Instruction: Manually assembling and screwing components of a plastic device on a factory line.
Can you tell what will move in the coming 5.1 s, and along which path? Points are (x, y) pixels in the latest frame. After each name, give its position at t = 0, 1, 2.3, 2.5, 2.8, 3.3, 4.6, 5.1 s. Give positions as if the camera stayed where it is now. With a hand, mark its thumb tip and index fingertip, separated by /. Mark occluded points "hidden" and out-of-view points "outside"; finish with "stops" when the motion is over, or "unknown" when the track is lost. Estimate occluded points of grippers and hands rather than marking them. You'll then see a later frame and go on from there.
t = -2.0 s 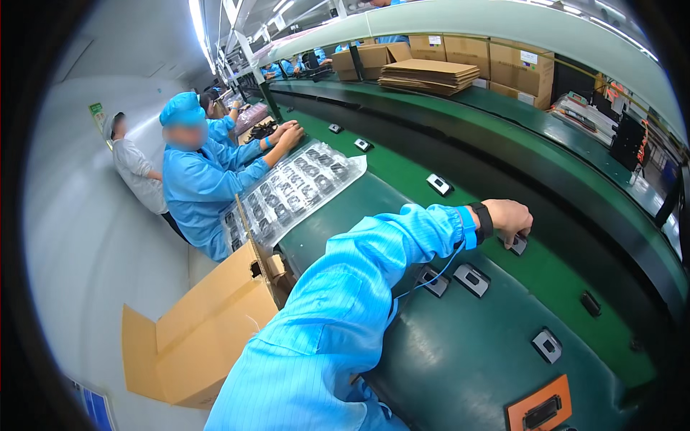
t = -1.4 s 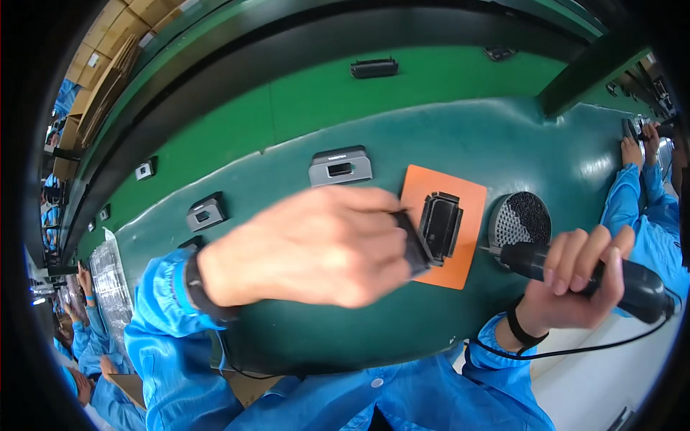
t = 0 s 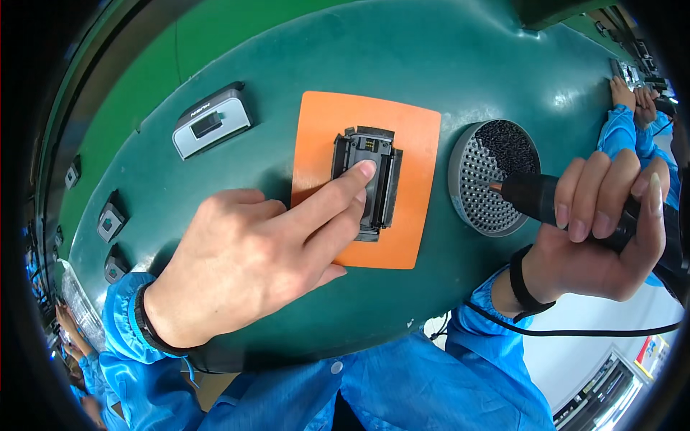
grey and black plastic housing: (367, 183) (373, 186) (374, 176) (380, 182) (374, 192) (378, 192) (373, 179) (351, 181)
black electric screwdriver: (588, 210) (607, 227) (484, 158) (606, 242) (593, 231) (582, 223) (527, 320) (499, 308)
left hand: (326, 271)/(337, 202) (310, 254)/(324, 229) (315, 251)/(334, 226) (314, 261)/(331, 226) (310, 286)/(335, 223) (316, 286)/(336, 220) (338, 260)/(355, 230) (318, 254)/(323, 241)

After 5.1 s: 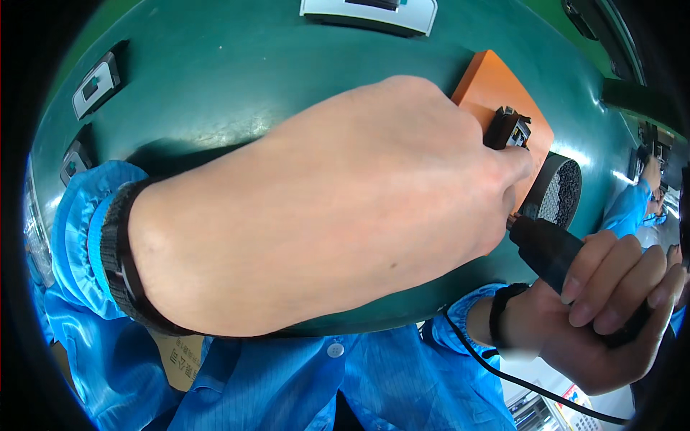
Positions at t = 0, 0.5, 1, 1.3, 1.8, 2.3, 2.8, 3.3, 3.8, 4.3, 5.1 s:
grey and black plastic housing: (513, 135) (520, 135) (529, 167) (529, 167) (545, 180) (525, 210) (492, 236) (487, 244) (546, 179) (524, 175) (548, 166)
black electric screwdriver: (582, 272) (576, 270) (612, 280) (611, 273) (616, 270) (595, 280) (587, 268) (583, 261) (636, 277) (621, 259) (649, 252)
left hand: (433, 190)/(444, 179) (473, 191)/(483, 169) (385, 232)/(455, 169) (392, 231)/(460, 167) (388, 214)/(471, 160) (440, 228)/(482, 186) (446, 219)/(492, 172) (442, 216)/(489, 165) (398, 240)/(474, 177) (399, 248)/(451, 167) (408, 206)/(455, 175)
right hand: (657, 325)/(651, 303) (651, 326)/(632, 313) (652, 294)/(642, 288) (653, 285)/(640, 284) (655, 272)/(641, 270) unknown

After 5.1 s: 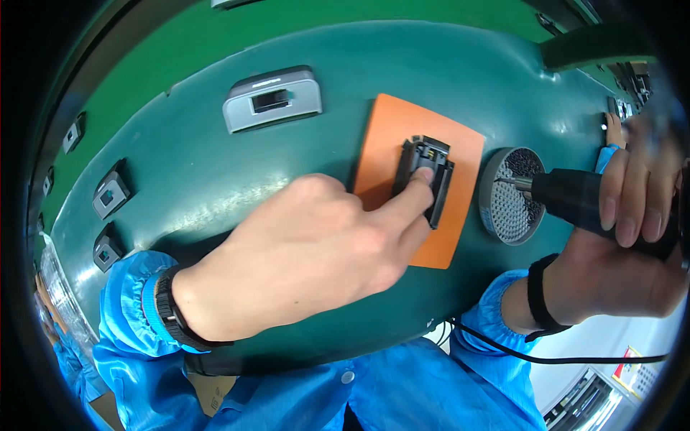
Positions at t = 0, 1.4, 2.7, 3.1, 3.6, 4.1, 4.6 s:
grey and black plastic housing: (427, 178) (404, 183) outside stops
black electric screwdriver: (609, 207) (560, 181) (565, 385) (566, 384) (566, 381) (565, 381) (570, 378)
round grey screw tray: (513, 196) (513, 196) (510, 210) (533, 214) (548, 200) (549, 196) (511, 194)
left hand: (354, 240)/(385, 206) (362, 235)/(383, 205) (467, 239)/(552, 169) (485, 236)/(582, 161) (503, 233)/(592, 142) (503, 242)/(587, 138) (478, 229)/(548, 132)

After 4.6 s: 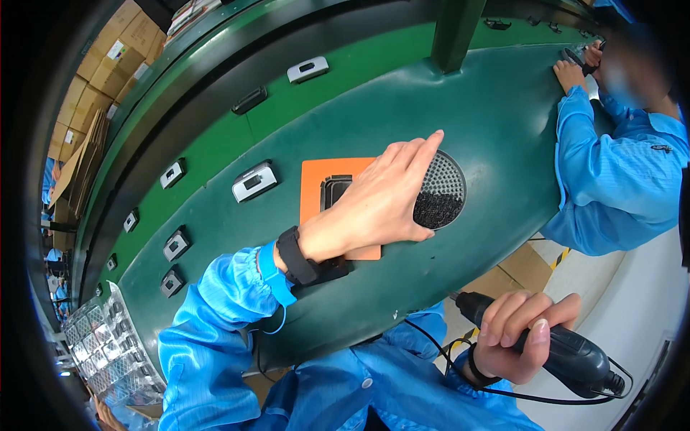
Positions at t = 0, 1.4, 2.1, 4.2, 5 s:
grey and black plastic housing: (172, 172) (172, 172) (172, 172) (293, 220) (315, 205)
black electric screwdriver: (539, 339) (555, 327) (561, 327) (517, 231) (425, 163)
round grey screw tray: (433, 191) (436, 192) (463, 181) (417, 195) (417, 195)
left hand: (424, 228)/(438, 131) (402, 211)/(472, 180) (451, 222)/(487, 151) (314, 244)/(306, 240) (314, 263)/(321, 239)
right hand: (543, 324)/(542, 319) (566, 310)/(562, 313) (581, 306)/(567, 309) (599, 252)/(578, 248) (485, 108)/(442, 106)

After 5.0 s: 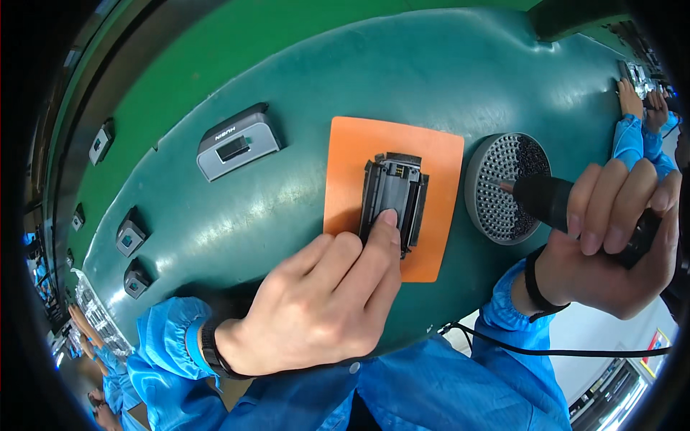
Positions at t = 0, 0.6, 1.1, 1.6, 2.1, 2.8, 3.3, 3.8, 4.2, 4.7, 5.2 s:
grey and black plastic housing: (392, 200) (389, 201) (396, 200) (411, 195) (430, 193) (430, 191) (407, 201) (408, 205) (410, 198) (420, 189) (430, 186)
black electric screwdriver: (591, 213) (583, 211) (574, 205) (610, 226) (553, 207) (527, 200) (608, 201) (592, 194) (590, 198) (619, 223) (530, 203)
left hand: (360, 265)/(378, 238) (360, 283)/(380, 224) (363, 278)/(378, 222) (357, 263)/(370, 240) (375, 275)/(381, 246) (373, 275)/(384, 247) (351, 262)/(378, 238) (349, 264)/(377, 238) (355, 258)/(376, 240) (359, 265)/(373, 248) (360, 266)/(369, 248)
right hand: (674, 227)/(662, 204) (668, 212)/(652, 206) (632, 197)/(640, 154) unknown

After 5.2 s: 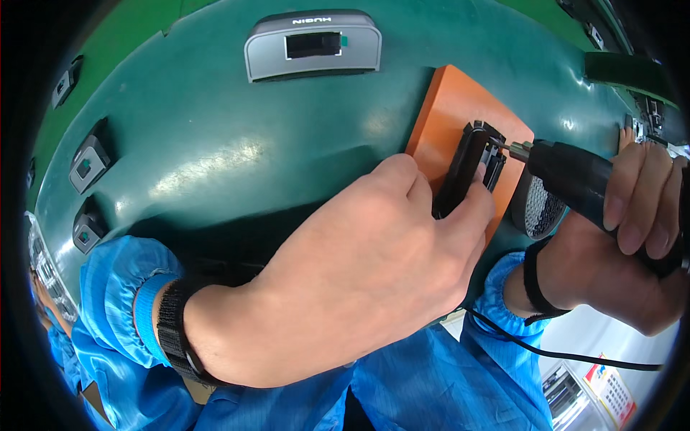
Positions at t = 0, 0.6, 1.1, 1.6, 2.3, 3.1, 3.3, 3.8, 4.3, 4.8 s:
grey and black plastic housing: (478, 165) (477, 166) (475, 162) (478, 164) (471, 175) (480, 171) (496, 160) (490, 159) (488, 154) (491, 151)
black electric screwdriver: (609, 196) (597, 194) (591, 181) (636, 235) (622, 211) (615, 270) (594, 287) (568, 288) (560, 288) (590, 299)
left hand: (397, 235)/(412, 215) (406, 229)/(424, 214) (403, 227)/(420, 211) (398, 227)/(421, 213) (381, 255)/(437, 207) (381, 230)/(427, 207) (416, 224)/(437, 208) (461, 243)/(476, 226) (441, 229)/(440, 212) (445, 242)/(434, 217)

